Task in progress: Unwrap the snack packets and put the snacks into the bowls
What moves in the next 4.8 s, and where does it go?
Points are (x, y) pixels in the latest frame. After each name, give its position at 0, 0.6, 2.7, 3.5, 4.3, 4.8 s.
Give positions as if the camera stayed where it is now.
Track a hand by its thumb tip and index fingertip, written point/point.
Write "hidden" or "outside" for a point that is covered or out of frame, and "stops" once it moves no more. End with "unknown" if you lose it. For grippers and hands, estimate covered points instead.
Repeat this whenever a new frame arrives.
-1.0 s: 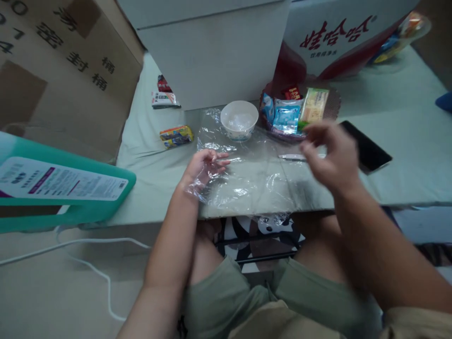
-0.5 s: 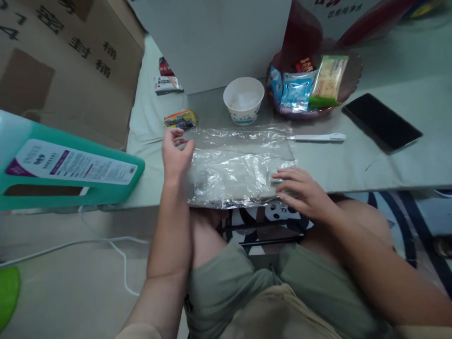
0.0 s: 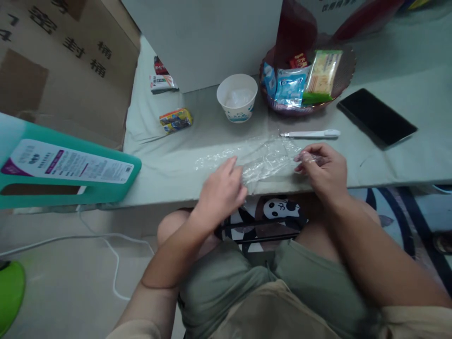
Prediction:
clear plastic wrap sheet: (254, 162) (246, 169) (250, 168) (241, 144) (247, 145) (240, 152)
black smartphone: (376, 118) (376, 118) (396, 92) hidden hidden hidden
left hand: (240, 185)/(243, 174) (205, 165)/(205, 169) (217, 167)/(215, 168) (244, 150)/(245, 146) (230, 145)/(234, 148) (227, 134)/(224, 139)
right hand: (298, 153)/(301, 156) (287, 165)/(288, 158) (365, 102)/(424, 71) (245, 153)/(249, 154) (259, 143)/(259, 146) (261, 140)/(269, 157)

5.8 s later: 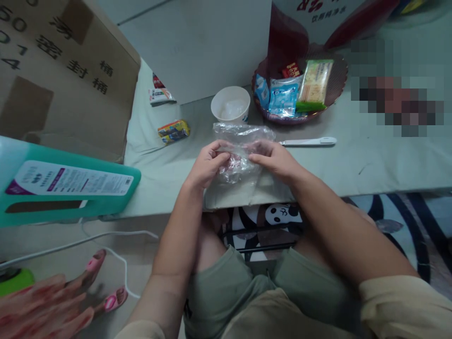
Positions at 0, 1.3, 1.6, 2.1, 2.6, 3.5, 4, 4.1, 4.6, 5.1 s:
clear plastic wrap sheet: (240, 151) (215, 111) (221, 109) (230, 106) stops
bunch of yellow snack bars: (174, 132) (174, 132) (174, 132) (174, 132) (188, 139) (227, 158) (231, 162) (234, 157) (230, 155) (232, 161)
white utility knife: (309, 142) (309, 142) (309, 142) (309, 142) (309, 142) (284, 133) (264, 150) (261, 146) (249, 165) (290, 140)
left hand: (233, 157)/(232, 150) (215, 120)/(212, 107) (225, 107)/(232, 105) (210, 101)/(214, 97) unknown
right hand: (246, 155)/(250, 148) (275, 128)/(266, 130) (259, 131)/(256, 138) (258, 136)/(260, 141) (252, 145)/(254, 150) (276, 140)/(274, 138) (253, 164)/(259, 159) (257, 159)/(257, 154) (250, 172)/(253, 169) (285, 149)/(285, 142)

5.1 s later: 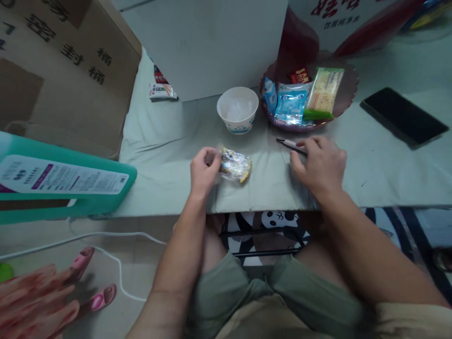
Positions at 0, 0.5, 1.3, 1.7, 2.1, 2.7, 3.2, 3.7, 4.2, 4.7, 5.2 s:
bunch of yellow snack bars: (235, 166) (247, 170) (255, 167) (255, 168) (247, 170) (246, 175) (252, 171) (266, 162) (294, 153) (294, 62) (299, 75)
clear plastic wrap sheet: (234, 164) (249, 165) (251, 175) (250, 191) (251, 186) (248, 163) (244, 168) (242, 165) (251, 160) (268, 161) (256, 163)
white utility knife: (295, 148) (308, 148) stops
left hand: (222, 156)/(219, 154) (209, 162)/(205, 156) (231, 199)/(229, 202) (233, 180)/(230, 159) (221, 139)/(219, 149) (212, 133)/(209, 142) (231, 152)/(227, 156) (224, 149)/(221, 150) (220, 147)/(217, 149) (230, 143)/(225, 145) (232, 171)/(223, 143)
right hand: (290, 156)/(289, 149) (293, 160)/(286, 161) (280, 194)/(271, 188) (279, 167)/(273, 148) (248, 182)/(245, 155) (255, 182)/(247, 167) (257, 182)/(252, 158) (259, 172)/(258, 160) (278, 159)/(283, 146) (285, 89)/(295, 57) (253, 188)/(247, 178)

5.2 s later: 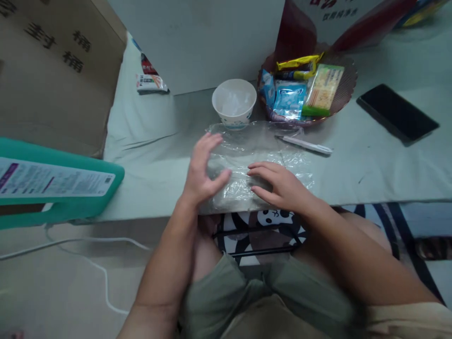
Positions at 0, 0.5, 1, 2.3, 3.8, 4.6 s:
clear plastic wrap sheet: (254, 160) (236, 164) (242, 168) (236, 173) (254, 149) (233, 178)
left hand: (229, 168)/(219, 139) (208, 161)/(210, 153) (232, 207)/(238, 197) (192, 160)/(192, 166) (239, 181)/(242, 159) (212, 154)/(213, 158)
right hand: (251, 186)/(245, 176) (274, 204)/(265, 193) (280, 186)/(281, 186) (276, 160)/(280, 148) unknown

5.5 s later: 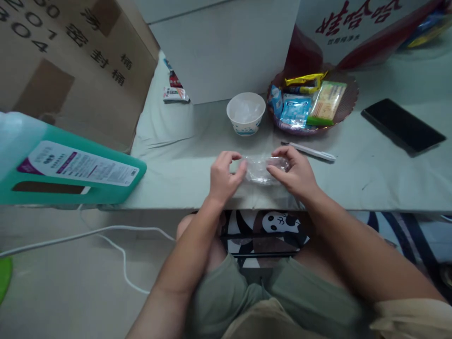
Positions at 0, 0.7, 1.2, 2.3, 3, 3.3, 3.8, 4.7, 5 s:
clear plastic wrap sheet: (261, 171) (221, 113) hidden (244, 102) stops
white snack packets in clear wrap: (176, 95) (176, 95) (176, 95) (176, 95) (176, 95) (176, 95) (216, 149) (244, 155) (243, 156)
red snack packet: (174, 81) (174, 81) (174, 81) (174, 81) (185, 109) (189, 121) (189, 129) stops
blue snack packet in clear wrap: (168, 65) (168, 65) (168, 65) (168, 65) (159, 74) (159, 104) (164, 117) stops
left hand: (244, 161)/(241, 161) (220, 121)/(216, 122) (261, 112)/(254, 120) (200, 140)/(197, 153) (201, 147)/(200, 156) (201, 161)/(184, 169) (203, 167)/(196, 147) (254, 145)/(248, 142) (247, 151)/(240, 141)
right hand: (268, 168)/(274, 158) (270, 141)/(269, 142) (271, 131)/(269, 133) (200, 130)/(196, 128) (165, 98)/(163, 84) (168, 132)/(172, 125) (242, 164)/(239, 159) (272, 169)/(273, 143) (257, 171)/(254, 173)

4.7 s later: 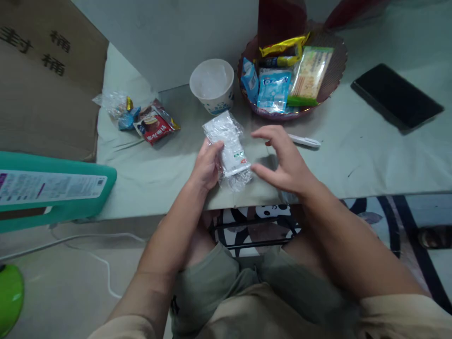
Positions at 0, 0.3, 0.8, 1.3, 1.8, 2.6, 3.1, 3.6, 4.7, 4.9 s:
white utility knife: (300, 140) (300, 140) (300, 140) (253, 143) (237, 145) (242, 162) (282, 141) (293, 130) stops
white snack packets in clear wrap: (227, 146) (225, 148) (229, 145) (221, 142) (227, 142) (199, 134) (208, 137) (225, 156) (233, 162) (231, 163)
left hand: (226, 141)/(222, 136) (219, 149)/(213, 136) (223, 161)/(193, 128) (213, 154)/(211, 151) (225, 155)/(218, 146) (198, 139)/(189, 146) (208, 140)/(186, 125) (189, 142)/(186, 152) (207, 165)/(211, 161) (201, 171)/(204, 172)
right hand: (246, 168)/(246, 137) (232, 170)/(230, 172) (248, 155)/(252, 147) (256, 155)/(255, 156) (239, 156)/(239, 157) (246, 166)/(249, 170) (287, 145)/(288, 146) (251, 172)/(243, 158) (244, 177)/(244, 179) (241, 177)/(239, 174)

